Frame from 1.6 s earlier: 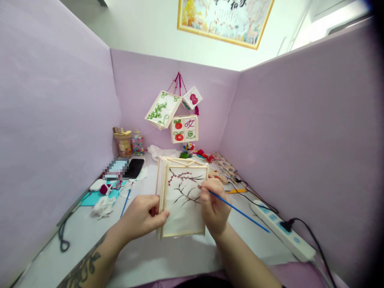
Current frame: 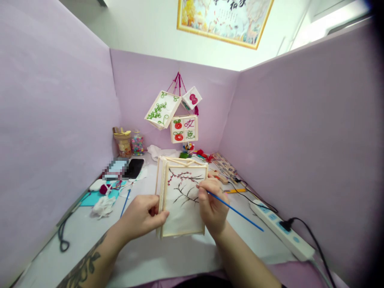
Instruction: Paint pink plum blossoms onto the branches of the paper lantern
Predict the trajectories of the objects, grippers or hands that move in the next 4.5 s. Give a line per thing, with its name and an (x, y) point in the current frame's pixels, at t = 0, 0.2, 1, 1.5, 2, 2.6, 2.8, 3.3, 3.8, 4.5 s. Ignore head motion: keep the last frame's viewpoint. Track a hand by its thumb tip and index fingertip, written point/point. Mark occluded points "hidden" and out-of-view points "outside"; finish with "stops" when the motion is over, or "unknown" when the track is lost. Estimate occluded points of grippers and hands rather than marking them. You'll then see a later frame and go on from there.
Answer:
wood-framed paper lantern with plum branches: (183, 198) (183, 198) (183, 199) (183, 199) (183, 199) (183, 199) (183, 199) (183, 199) (183, 199) (177, 192)
long blue paintbrush: (230, 207) (230, 207) (230, 208) (233, 208) (231, 207) (232, 208) (231, 207) (232, 207) (242, 206) (229, 169)
left hand: (164, 211)/(152, 218) (164, 211)/(152, 219) (165, 210)/(152, 218) (164, 211)/(152, 218) (164, 211)/(152, 218) (165, 210)/(152, 218) (164, 211)/(152, 218) (165, 211)/(153, 217) (164, 210)/(152, 218) (160, 200)/(146, 208)
right hand: (201, 189)/(197, 190) (202, 190)/(198, 190) (202, 189)/(198, 189) (203, 189)/(199, 191) (202, 190)/(197, 191) (202, 190)/(198, 189) (202, 190)/(197, 189) (202, 190)/(198, 189) (210, 189)/(206, 188) (217, 169)/(216, 173)

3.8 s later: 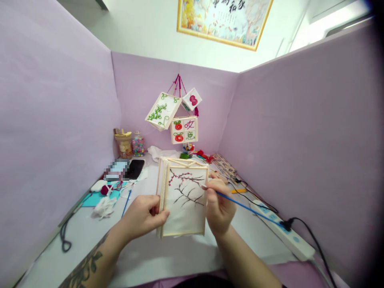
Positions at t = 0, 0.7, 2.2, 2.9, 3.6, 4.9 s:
wood-framed paper lantern with plum branches: (184, 199) (178, 192) stops
long blue paintbrush: (242, 206) (229, 170) (216, 172) (217, 172) (215, 171) (208, 173)
left hand: (165, 210)/(153, 218) (161, 201)/(147, 209) stops
right hand: (210, 190)/(206, 189) (217, 170)/(216, 173) (209, 176)/(208, 177) (210, 174)/(209, 176) (209, 172)/(208, 175) (202, 176)/(202, 178)

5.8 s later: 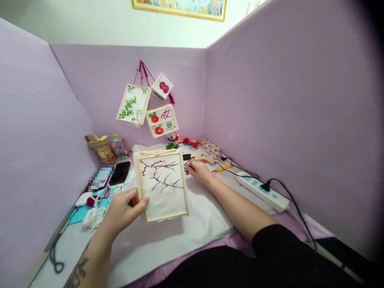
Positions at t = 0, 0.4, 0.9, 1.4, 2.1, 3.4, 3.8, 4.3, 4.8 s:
long blue paintbrush: (191, 163) (191, 163) (192, 163) (196, 158) (198, 158) (192, 163) (192, 164) (193, 163) (194, 161)

